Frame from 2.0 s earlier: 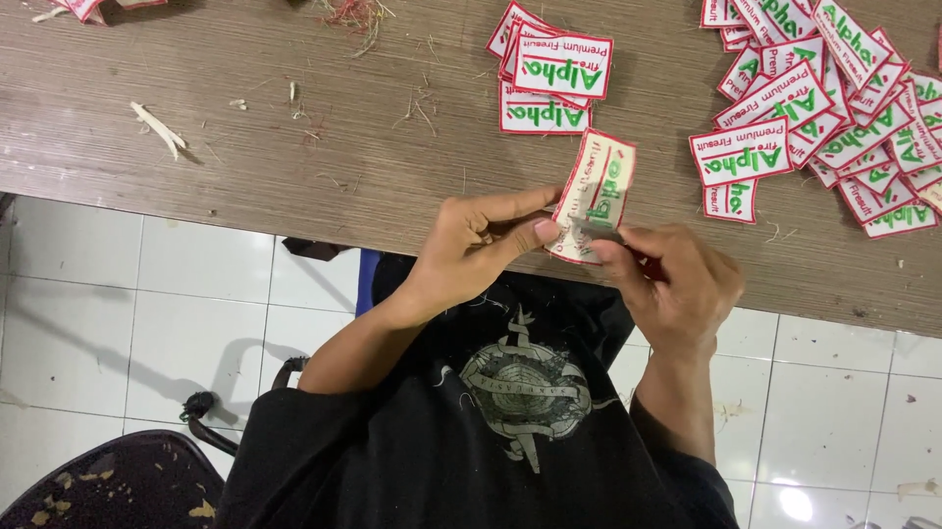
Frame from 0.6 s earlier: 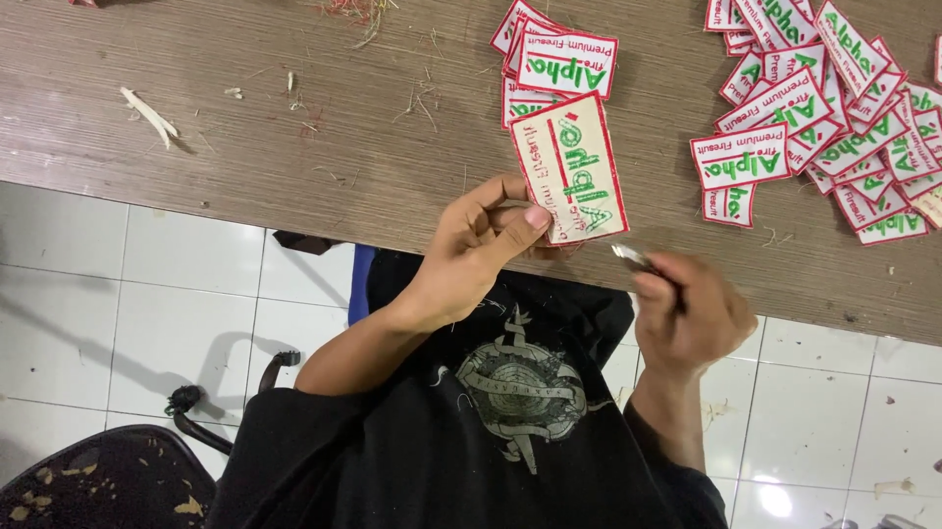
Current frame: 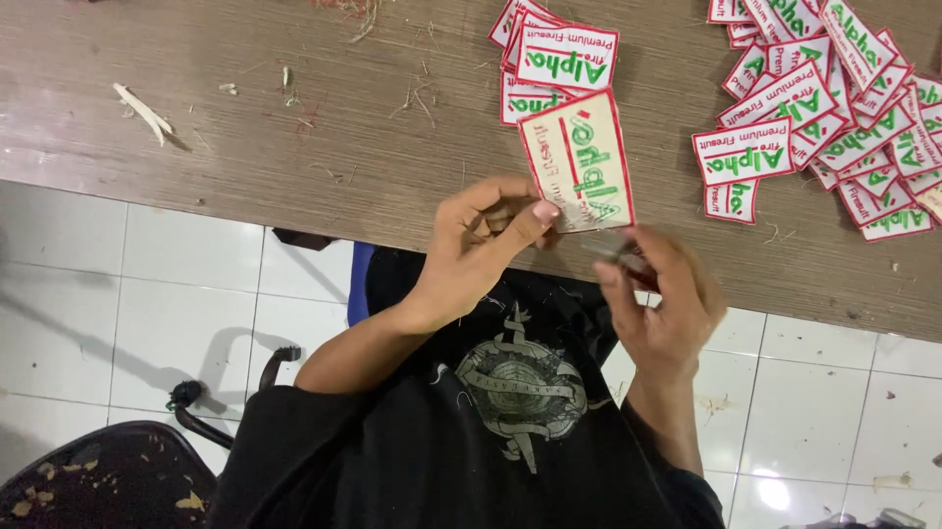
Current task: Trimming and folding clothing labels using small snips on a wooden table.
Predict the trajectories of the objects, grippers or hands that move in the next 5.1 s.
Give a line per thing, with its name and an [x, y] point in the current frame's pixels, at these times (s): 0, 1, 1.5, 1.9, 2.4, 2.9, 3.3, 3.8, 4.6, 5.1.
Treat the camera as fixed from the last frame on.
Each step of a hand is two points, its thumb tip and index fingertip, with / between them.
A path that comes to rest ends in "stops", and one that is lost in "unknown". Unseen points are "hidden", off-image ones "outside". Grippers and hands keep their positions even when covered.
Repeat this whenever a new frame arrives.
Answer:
red-bordered Alpha clothing label: [575, 163] [563, 160] [565, 160] [556, 166] [550, 183] [552, 183] [552, 187] [554, 196] [565, 194] [567, 235]
red-handled thread snips: [630, 264] [609, 261] [607, 261] [624, 254] [608, 255] [613, 265] [646, 247] [692, 264] [661, 265] [624, 231]
left hand: [555, 209]/[557, 194] [551, 204]/[553, 194] [549, 203]/[550, 194] [552, 217]/[548, 206] [555, 241]/[553, 221] [553, 238]/[554, 218] [548, 238]/[555, 199] [550, 235]/[561, 223] [558, 227]/[561, 215] [542, 250]/[567, 194]
right hand: [600, 253]/[631, 228] [586, 253]/[610, 247] [585, 253]/[610, 244] [598, 246]/[632, 242] [589, 247]/[612, 246] [582, 259]/[616, 257] [622, 241]/[651, 232] [628, 280]/[678, 235] [633, 258]/[648, 231] [601, 233]/[641, 219]

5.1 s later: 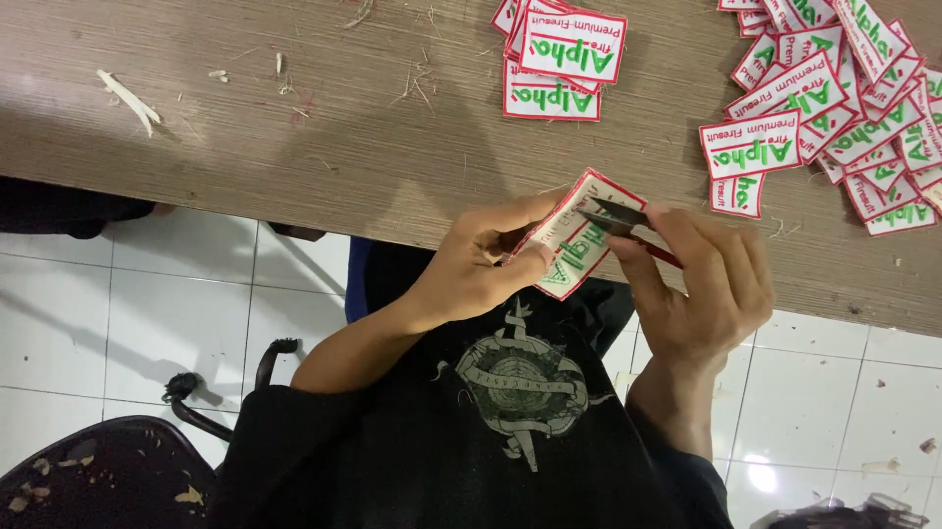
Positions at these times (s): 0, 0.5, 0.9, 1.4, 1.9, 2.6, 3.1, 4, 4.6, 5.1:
red-bordered Alpha clothing label: [575, 234] [570, 242] [578, 237] [574, 249] [580, 255] [562, 264] [546, 255] [541, 266] [549, 282] [540, 276]
red-handled thread snips: [636, 231] [651, 237] [649, 267] [631, 268] [693, 247] [627, 256] [642, 238] [647, 249] [646, 251] [653, 285]
left hand: [549, 249]/[576, 191] [550, 257]/[581, 214] [558, 252]/[562, 247] [560, 258]/[550, 275] [562, 265]/[563, 271] [565, 248]/[577, 249] [559, 230]/[571, 229] [560, 246]/[573, 249] [569, 269]/[586, 260] [563, 262]/[577, 261]
right hand: [612, 232]/[653, 218] [628, 231]/[650, 218] [620, 270]/[651, 249] [609, 274]/[636, 254] [650, 276]/[689, 218] [607, 212]/[603, 217] [618, 245]/[647, 215] [631, 253]/[653, 230] [624, 258]/[646, 233] [625, 287]/[653, 264]

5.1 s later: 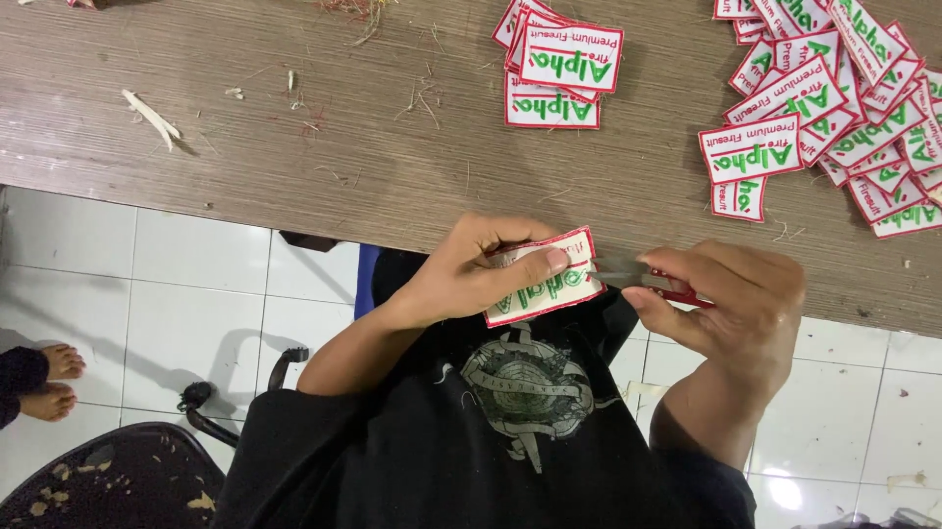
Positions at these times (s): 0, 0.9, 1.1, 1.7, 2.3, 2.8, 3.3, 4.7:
red-bordered Alpha clothing label: [540, 276] [534, 282] [546, 270] [554, 233] [558, 234] [568, 249] [603, 235] [585, 215]
red-handled thread snips: [652, 285] [637, 283] [645, 276] [696, 264] [630, 240] [640, 244] [702, 210] [650, 271]
left hand: [562, 262]/[576, 262] [561, 268]/[576, 271] [563, 257]/[580, 261] [551, 224]/[568, 206] [557, 224]/[570, 194] [561, 243]/[575, 218] [569, 276]/[587, 256] [468, 139]/[493, 128]
right hand: [624, 287]/[652, 265] [621, 289]/[637, 271] [632, 288]/[638, 260] [683, 225]/[659, 214] [596, 234]/[629, 229] [570, 237]/[634, 207] [646, 188]/[642, 205] [598, 263]/[615, 251]

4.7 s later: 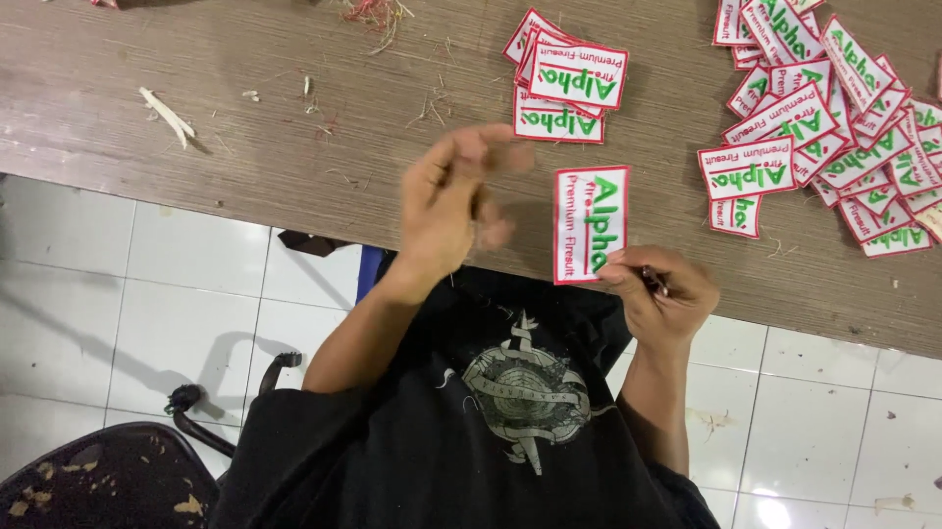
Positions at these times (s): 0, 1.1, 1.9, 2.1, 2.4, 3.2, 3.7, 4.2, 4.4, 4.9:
red-bordered Alpha clothing label: [590, 225] [567, 216] [566, 210] [567, 212] [568, 219] [576, 234] [579, 220] [546, 244] [541, 238] [525, 222]
red-handled thread snips: [652, 281] [627, 250] [661, 234] [645, 235] [625, 234] [704, 257] [687, 239] [655, 244] [739, 222] [631, 250]
left hand: [484, 148]/[508, 138] [562, 217]/[560, 221] [569, 225]/[572, 203] [567, 227]/[570, 194] [564, 238]/[565, 195] [567, 241]/[567, 216] [529, 323]/[557, 168] [591, 245]/[558, 265] [579, 235]/[533, 269] [560, 229]/[529, 259]
right hand: [602, 271]/[619, 260] [593, 231]/[573, 250] [639, 238]/[665, 206] [623, 241]/[646, 213] [611, 235]/[629, 213] [726, 271]/[693, 215] [633, 221]/[626, 236] [595, 230]/[613, 204] [691, 200]/[694, 207] [602, 237]/[634, 229]

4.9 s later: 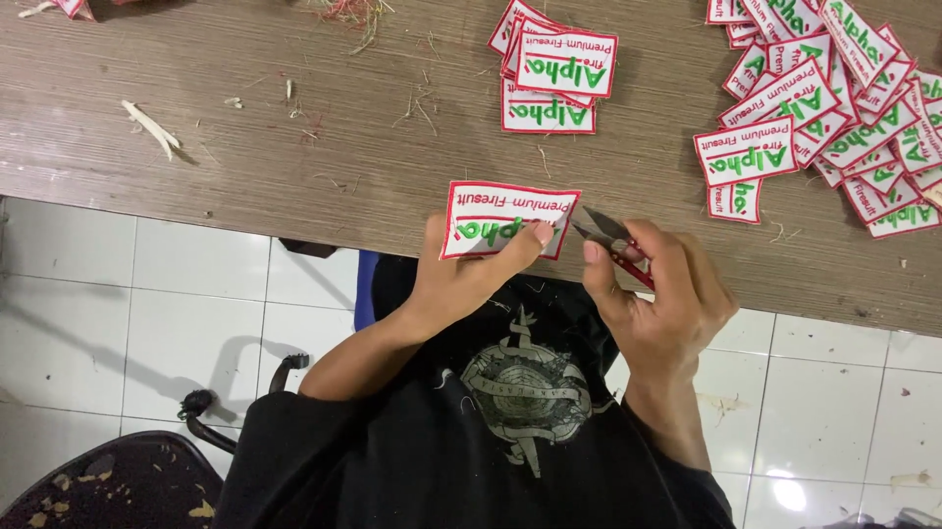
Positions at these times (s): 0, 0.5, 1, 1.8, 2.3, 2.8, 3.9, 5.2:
red-bordered Alpha clothing label: [509, 222] [513, 231] [519, 229] [571, 207] [571, 217] [561, 230] [558, 234] [561, 266]
red-handled thread snips: [620, 247] [614, 251] [612, 257] [597, 268] [622, 240] [607, 246] [642, 263] [657, 259]
left hand: [545, 228]/[515, 260] [554, 239]/[528, 266] [550, 238]/[518, 269] [550, 231]/[555, 227] [538, 241]/[547, 228] [535, 240]/[541, 245] [539, 241]/[535, 261] [556, 240]/[569, 232]
right hand: [589, 234]/[623, 224] [596, 241]/[618, 238] [587, 249]/[613, 248] [561, 256]/[566, 271] [594, 242]/[634, 210] [589, 243]/[616, 232] [609, 267]/[642, 243] [616, 236]/[631, 224]

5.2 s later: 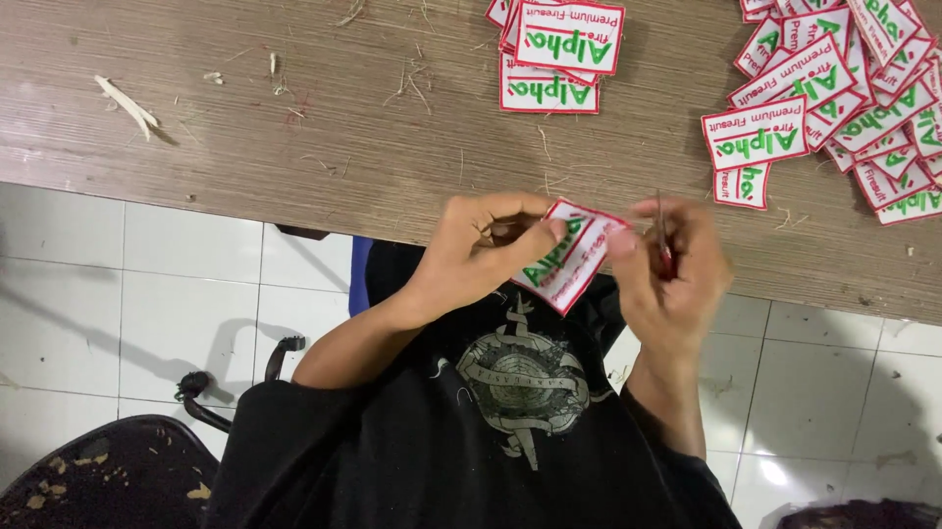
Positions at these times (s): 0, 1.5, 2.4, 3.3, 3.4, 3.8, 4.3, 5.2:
red-bordered Alpha clothing label: [564, 256] [570, 208] [552, 259] [579, 237] [580, 235] [575, 235] [569, 243] [560, 269]
red-handled thread snips: [664, 247] [650, 241] [616, 255] [616, 247] [617, 244] [613, 249] [608, 253] [609, 257]
left hand: [558, 227]/[572, 219] [543, 218]/[576, 206] [550, 232]/[560, 222] [548, 216]/[550, 207] [552, 216]/[550, 206] [562, 219]/[569, 200] [560, 221]/[567, 198] [554, 242]/[570, 223]
right hand: [621, 223]/[637, 210] [643, 231]/[660, 232] [589, 243]/[627, 238] [595, 242]/[632, 241] [597, 241]/[634, 240] [593, 242]/[630, 243] [585, 240]/[620, 246] [591, 245]/[623, 250]

